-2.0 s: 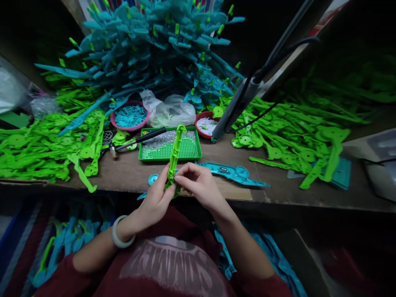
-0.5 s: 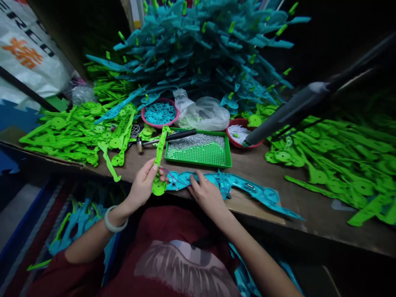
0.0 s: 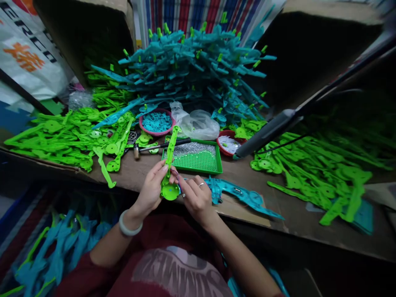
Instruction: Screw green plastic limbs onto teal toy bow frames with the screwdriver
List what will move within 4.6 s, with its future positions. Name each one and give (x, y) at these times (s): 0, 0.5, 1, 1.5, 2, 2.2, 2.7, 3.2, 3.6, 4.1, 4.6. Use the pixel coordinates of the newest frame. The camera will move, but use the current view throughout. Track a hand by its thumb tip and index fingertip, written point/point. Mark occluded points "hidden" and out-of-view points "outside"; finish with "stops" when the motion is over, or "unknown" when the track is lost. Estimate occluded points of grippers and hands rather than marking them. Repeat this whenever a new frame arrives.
green plastic limb half (hollow side): (170, 161) (185, 157) (197, 178) (199, 174) (196, 180) (198, 176) (201, 181) (207, 181) (205, 179) (190, 165) (189, 160)
thin dark cord: (176, 178) (189, 176) (197, 198) (195, 197) (205, 197) (200, 202) (203, 198) (206, 193) (208, 190) (196, 188) hidden
left hand: (171, 165)/(174, 163) (182, 170)/(185, 162) (193, 184)/(201, 176) (197, 184)/(201, 170) (198, 191)/(201, 174) (194, 192)/(197, 177) (195, 195)/(200, 181) (204, 191)/(207, 183) (203, 187)/(205, 181) (191, 174)/(190, 166) (191, 172)/(194, 169)
right hand: (181, 186)/(174, 176) (187, 182)/(186, 172) (209, 173)/(203, 175) (209, 179)/(205, 173) (217, 183)/(217, 188) (200, 190)/(202, 196) (199, 192)/(202, 198) (202, 192)/(206, 197) (213, 190)/(208, 190) (200, 190)/(196, 191) (188, 195)/(184, 188)

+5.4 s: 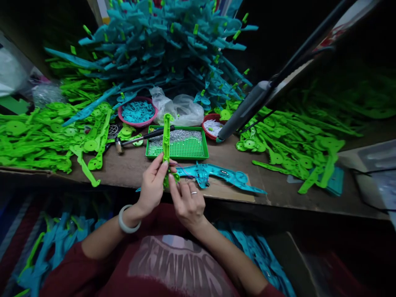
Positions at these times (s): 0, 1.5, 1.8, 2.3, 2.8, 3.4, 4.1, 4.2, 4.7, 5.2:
green plastic limb half (hollow side): (166, 150) (183, 169) (184, 169) (183, 169) (187, 172) (193, 179) (202, 184) stops
left hand: (168, 162)/(171, 158) (179, 178)/(179, 185) (180, 176)/(182, 178) (177, 178)/(178, 178) (179, 181)/(179, 183) (188, 187)/(194, 191) (193, 191)/(196, 189) (192, 190)/(196, 189) (194, 191)/(196, 193) (191, 190)/(193, 190)
right hand: (176, 187)/(166, 174) (187, 172)/(187, 177) (188, 170)/(189, 174) (189, 175)/(186, 171) (191, 178)/(186, 175) (195, 186)/(195, 186) (206, 187)/(216, 196) (205, 186)/(214, 196) (205, 186)/(212, 196) (205, 187)/(203, 185)

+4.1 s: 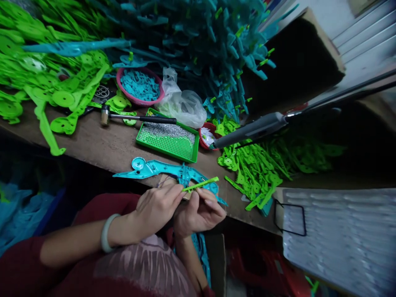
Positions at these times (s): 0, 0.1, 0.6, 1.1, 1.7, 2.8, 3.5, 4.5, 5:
green plastic limb half (hollow side): (193, 187) (193, 186) (194, 187) (193, 185) (186, 176) (126, 148) (130, 144) (126, 148) (126, 148)
left hand: (182, 192)/(182, 190) (181, 191)/(182, 189) (182, 192)/(182, 194) (180, 191)/(180, 190) (175, 183)/(176, 185) (130, 143)/(129, 145) (123, 151)/(123, 140) (137, 163)/(133, 160) (137, 158)/(136, 160)
right hand: (197, 191)/(207, 204) (197, 191)/(206, 204) (198, 191)/(204, 203) (192, 191)/(193, 188) (183, 174)/(186, 173) (160, 167)/(155, 166) (148, 169)/(146, 157) (147, 166)/(145, 168) (150, 164)/(146, 166)

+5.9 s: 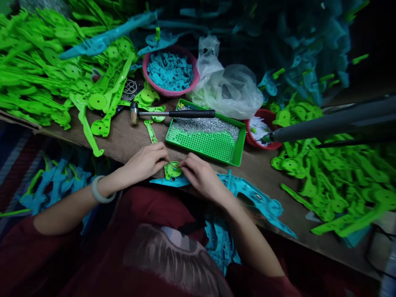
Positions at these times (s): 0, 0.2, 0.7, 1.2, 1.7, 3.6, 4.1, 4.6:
green plastic limb half (hollow side): (156, 145) (157, 142) (160, 143) (164, 149) (166, 150) hidden (156, 155) (156, 155)
left hand: (167, 160)/(167, 163) (167, 158)/(166, 163) (171, 164)/(169, 162) (185, 186)/(189, 175) (185, 185)/(189, 178) unknown
right hand: (181, 168)/(176, 170) (177, 171)/(174, 174) (187, 180)/(181, 172) (198, 179)/(188, 177) (202, 180)/(192, 176) unknown

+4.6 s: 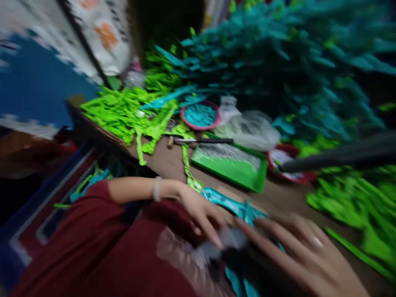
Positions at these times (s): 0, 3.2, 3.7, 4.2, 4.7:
translucent grey plastic blade: (223, 243) (187, 175) (188, 176) (189, 179) (190, 182)
green plastic limb half (smooth cover): hidden hidden hidden (190, 149) (189, 162)

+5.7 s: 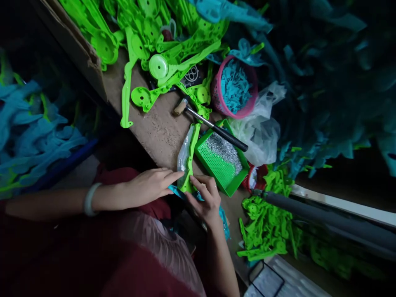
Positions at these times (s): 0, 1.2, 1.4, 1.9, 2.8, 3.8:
green plastic limb half (hollow side): (191, 157) (181, 154) (184, 154) (190, 159) (210, 179) (198, 172)
translucent grey plastic blade: (183, 155) (173, 157) (177, 153) (182, 169) (196, 179) (184, 164)
green plastic limb half (smooth cover): (191, 155) (180, 152) (182, 152) (185, 157) (200, 172) (188, 166)
left hand: (173, 191)/(186, 175) (171, 194)/(182, 189) (171, 193)/(179, 190) (179, 158)/(187, 145) (205, 145)/(194, 146) (195, 179)/(187, 164)
right hand: (186, 192)/(191, 175) (179, 161)/(184, 148) (178, 161)/(182, 149) (191, 166)/(189, 157) (212, 194)/(206, 196) (200, 187)/(201, 178)

